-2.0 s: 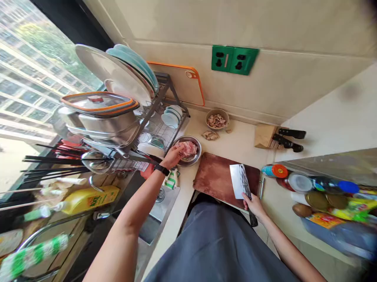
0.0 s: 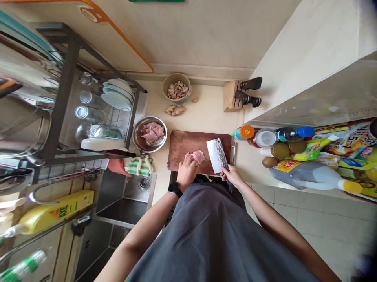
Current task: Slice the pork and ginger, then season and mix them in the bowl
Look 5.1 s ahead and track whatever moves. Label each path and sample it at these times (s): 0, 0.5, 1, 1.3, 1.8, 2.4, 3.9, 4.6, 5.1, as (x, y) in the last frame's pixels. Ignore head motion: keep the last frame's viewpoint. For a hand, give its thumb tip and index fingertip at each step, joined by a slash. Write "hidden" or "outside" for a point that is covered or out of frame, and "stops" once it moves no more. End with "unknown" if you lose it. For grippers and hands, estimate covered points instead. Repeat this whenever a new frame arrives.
steel cleaver: (218, 157) (217, 157) (209, 153) (198, 153) (202, 160) (207, 161) (200, 157) (197, 146) (204, 163)
left hand: (197, 165)/(198, 163) (190, 161)/(189, 157) (202, 161)/(204, 159) (201, 163)/(200, 164) (201, 163)/(200, 165) (202, 160)/(202, 159) stops
right hand: (220, 166)/(221, 169) (218, 167)/(220, 170) (217, 168)/(214, 164) (209, 171)/(204, 160) (214, 178)/(209, 169) (218, 175)/(214, 168) (213, 175)/(208, 165) (205, 160)/(202, 154) (216, 179)/(211, 171)

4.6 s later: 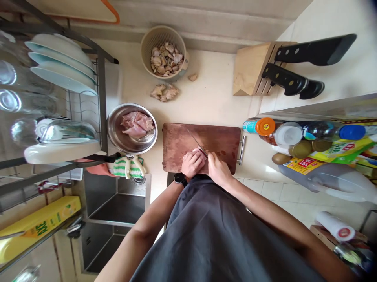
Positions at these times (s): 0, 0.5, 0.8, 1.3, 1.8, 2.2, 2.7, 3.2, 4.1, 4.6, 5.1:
steel cleaver: (198, 143) (207, 161) (192, 140) (202, 156) (199, 156) (205, 159) (199, 157) (193, 151) (190, 149) (203, 156) (206, 165)
right hand: (209, 162)/(205, 153) (222, 181)/(216, 171) (205, 160)/(202, 154) (215, 174)/(211, 167) (216, 174)/(209, 163) (218, 177)/(213, 171) (216, 175)/(210, 164) (206, 167)/(203, 161) (203, 165)/(200, 161) (214, 168)/(208, 157) (222, 185)/(215, 174)

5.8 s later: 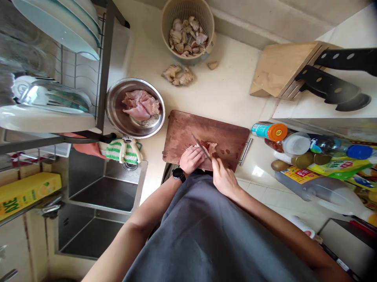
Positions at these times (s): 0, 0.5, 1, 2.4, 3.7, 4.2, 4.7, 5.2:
steel cleaver: (202, 148) (197, 147) (203, 150) (194, 142) (189, 133) (204, 158) (199, 149) (205, 150)
right hand: (216, 168)/(210, 157) (209, 166)/(205, 157) (217, 171)/(211, 159) (207, 162)/(203, 152) (203, 153)/(198, 146) (218, 182)/(211, 169) (209, 170)/(205, 162) (215, 169)/(210, 155)

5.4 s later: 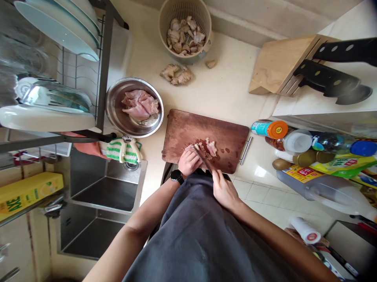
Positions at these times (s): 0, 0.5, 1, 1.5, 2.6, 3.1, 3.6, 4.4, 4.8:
steel cleaver: (204, 159) (189, 140) (207, 145) (205, 160) (197, 155) (198, 151) (208, 151) (193, 147) (201, 150)
right hand: (218, 182)/(210, 169) (202, 159)/(198, 152) (216, 167)/(212, 157) (219, 183)/(212, 170) (212, 177)/(206, 164) (208, 170)/(204, 161) (216, 169)/(214, 163) (205, 166)/(201, 159) (213, 170)/(208, 163)

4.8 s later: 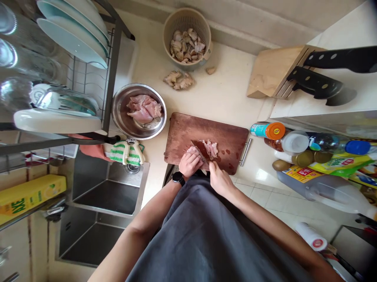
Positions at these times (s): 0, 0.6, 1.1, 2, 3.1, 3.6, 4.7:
steel cleaver: (202, 151) (201, 159) (196, 152) (200, 161) (192, 153) (184, 143) (192, 155)
piece of raw pork: (195, 154) (192, 154) (192, 155) (190, 155) (190, 157) stops
right hand: (214, 171)/(209, 164) (217, 183)/(210, 171) (207, 171)/(203, 164) (214, 184)/(208, 172) (206, 174)/(201, 163) (199, 164)/(195, 156) (204, 174)/(200, 163)

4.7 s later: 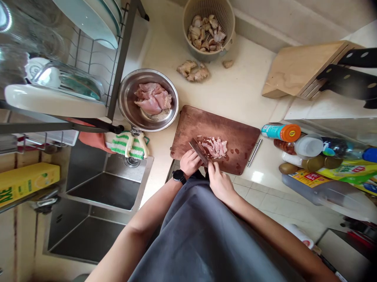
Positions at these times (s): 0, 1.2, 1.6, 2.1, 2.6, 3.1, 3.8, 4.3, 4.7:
steel cleaver: (200, 152) (202, 156) (193, 143) (203, 137) (202, 158) (206, 160) (199, 153) (187, 140) (189, 138)
right hand: (212, 172)/(208, 161) (218, 179)/(211, 167) (209, 165)/(204, 157) (211, 154)/(207, 148) (217, 181)/(211, 169) (217, 176)/(211, 167) (215, 176)/(208, 164) (203, 161)/(199, 156) (205, 160)/(201, 154)

